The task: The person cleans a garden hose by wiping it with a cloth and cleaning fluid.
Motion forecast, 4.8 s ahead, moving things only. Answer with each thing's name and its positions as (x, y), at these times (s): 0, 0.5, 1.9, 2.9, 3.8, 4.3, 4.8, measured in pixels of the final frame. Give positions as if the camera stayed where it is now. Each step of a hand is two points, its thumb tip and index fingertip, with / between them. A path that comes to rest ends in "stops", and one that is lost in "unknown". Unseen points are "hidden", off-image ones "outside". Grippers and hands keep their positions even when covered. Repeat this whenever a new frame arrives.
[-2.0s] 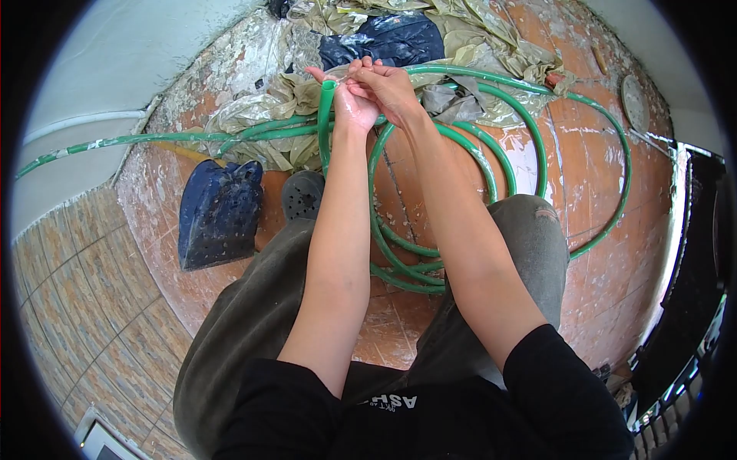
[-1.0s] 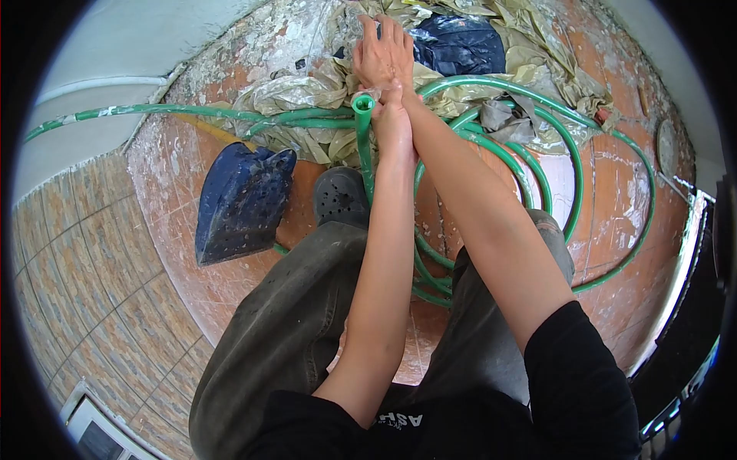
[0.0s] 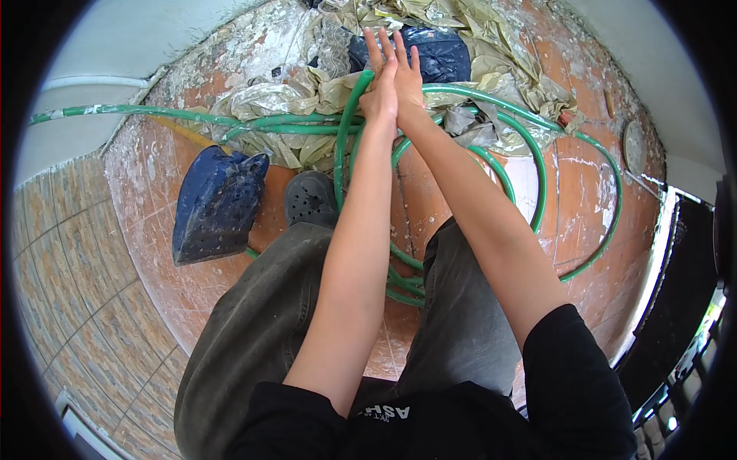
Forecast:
green garden hose: (343, 129) (349, 132) (365, 131) (374, 123) stops
gray cloth: (468, 123) (468, 123) (468, 123) (436, 101) (422, 102) (483, 105) (479, 87)
left hand: (391, 58)/(387, 68) (433, 97)/(425, 99) (391, 69)/(388, 68) (419, 68)/(403, 79) outside unknown
right hand: (370, 72)/(367, 31) (389, 66)/(392, 39) (393, 69)/(384, 66) (449, 78)/(440, 77) (437, 85)/(428, 85) (489, 62)/(485, 76) (481, 52)/(480, 60)

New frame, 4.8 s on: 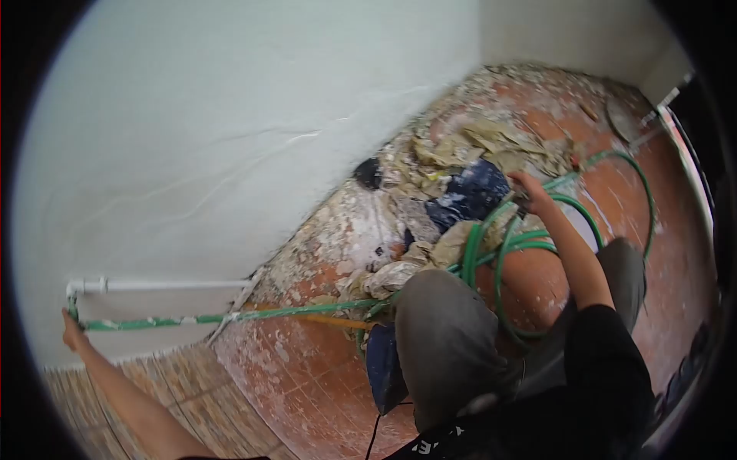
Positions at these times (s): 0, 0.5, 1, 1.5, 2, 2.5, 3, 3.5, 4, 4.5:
gray cloth: (521, 195) (524, 189) (538, 226) (529, 250) (536, 251) (536, 204) (587, 295) (580, 282) (594, 288) (581, 290)
metal tap handle: (70, 306) (75, 315) (83, 331) (103, 364) (103, 364) (103, 364) (103, 364) hidden hidden hidden
left hand: (64, 304)/(74, 326) (80, 280)/(72, 282) (544, 189)/(542, 178) (558, 214)/(547, 212) (558, 207)/(551, 211) (543, 200)/(529, 188) (594, 298)/(587, 286) (587, 267)/(579, 265) (606, 281)/(599, 277) (591, 240)/(582, 238)
right hand: (509, 172)/(512, 178) (512, 176)/(515, 168) (537, 187)/(528, 201) (538, 204)/(527, 201) (549, 201)/(540, 202) (580, 190)/(554, 173) (580, 196)/(563, 176) (585, 204)/(574, 188) (594, 192)/(586, 180) (599, 186)/(589, 176)

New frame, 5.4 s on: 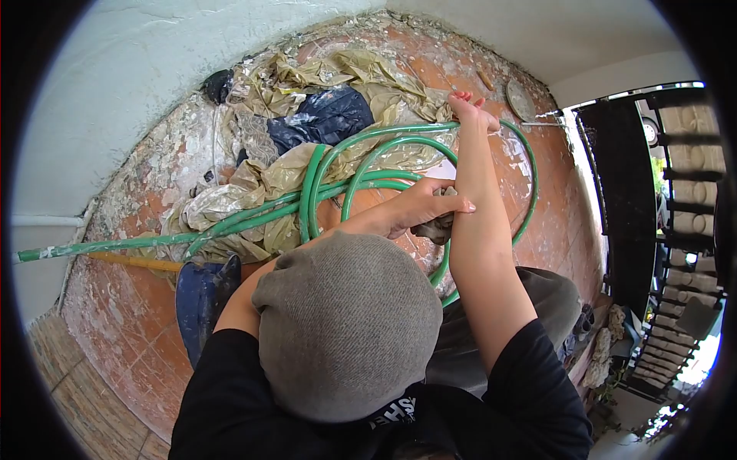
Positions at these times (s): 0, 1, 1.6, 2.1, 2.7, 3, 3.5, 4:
gray cloth: (435, 221) (430, 196) (459, 196) (468, 180) (391, 107) (433, 102) (471, 114) (677, 106)
left hand: (473, 206)/(470, 199) (439, 152)/(441, 169) (471, 204)/(460, 195) (473, 166)/(472, 170) (381, 74)/(389, 89) (434, 107)/(422, 86) (470, 103)/(474, 102) (697, 114)/(670, 75)
right hand: (496, 119)/(482, 101) (485, 113)/(471, 95) (502, 116)/(494, 96) (532, 137)/(544, 126) (388, 119)/(394, 98) (458, 101)/(447, 95) (470, 118)/(465, 105) (675, 114)/(657, 129)

